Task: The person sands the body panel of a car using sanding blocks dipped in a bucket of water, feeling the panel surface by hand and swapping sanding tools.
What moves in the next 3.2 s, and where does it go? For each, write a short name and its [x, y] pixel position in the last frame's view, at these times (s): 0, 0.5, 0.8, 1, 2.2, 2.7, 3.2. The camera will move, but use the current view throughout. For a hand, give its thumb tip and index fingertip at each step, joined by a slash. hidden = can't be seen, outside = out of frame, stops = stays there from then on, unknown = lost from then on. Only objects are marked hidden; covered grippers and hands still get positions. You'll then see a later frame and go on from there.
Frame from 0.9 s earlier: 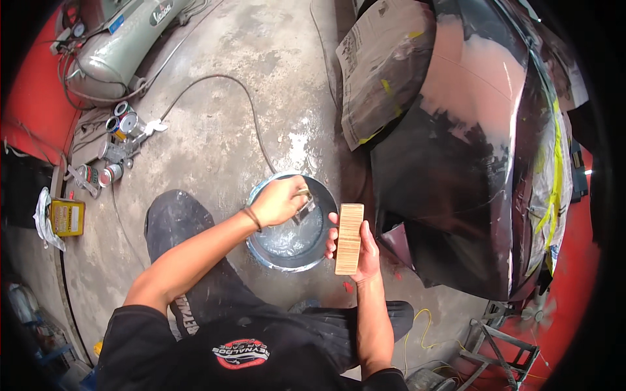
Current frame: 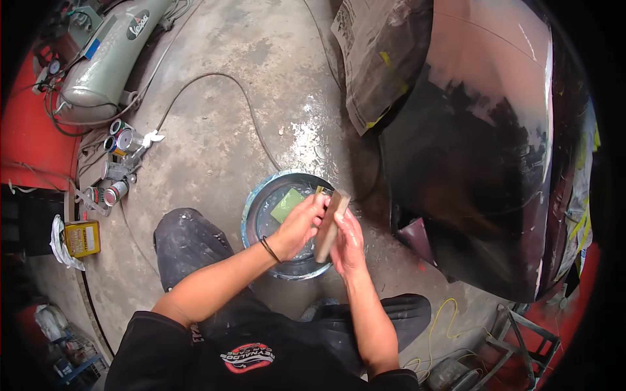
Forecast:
wooden sanding block: [332, 226] [354, 233] [363, 241] [361, 250] [362, 236] [326, 243] [344, 224]
dark wet sandpaper sheet: [320, 198] [310, 183] [305, 186] [309, 192] [333, 209] [328, 193] [344, 200]
left hand: [320, 197]/[330, 197] [294, 173]/[306, 173] [298, 180]/[304, 175] [305, 187]/[307, 180] [324, 193]/[342, 195] [309, 183]/[328, 177] [329, 199]/[349, 188]
right hand: [342, 212]/[330, 199] [378, 219]/[356, 206] [384, 220]/[357, 211] [383, 223]/[347, 221] [378, 220]/[361, 204] [326, 240]/[329, 219] [331, 229]/[360, 205]

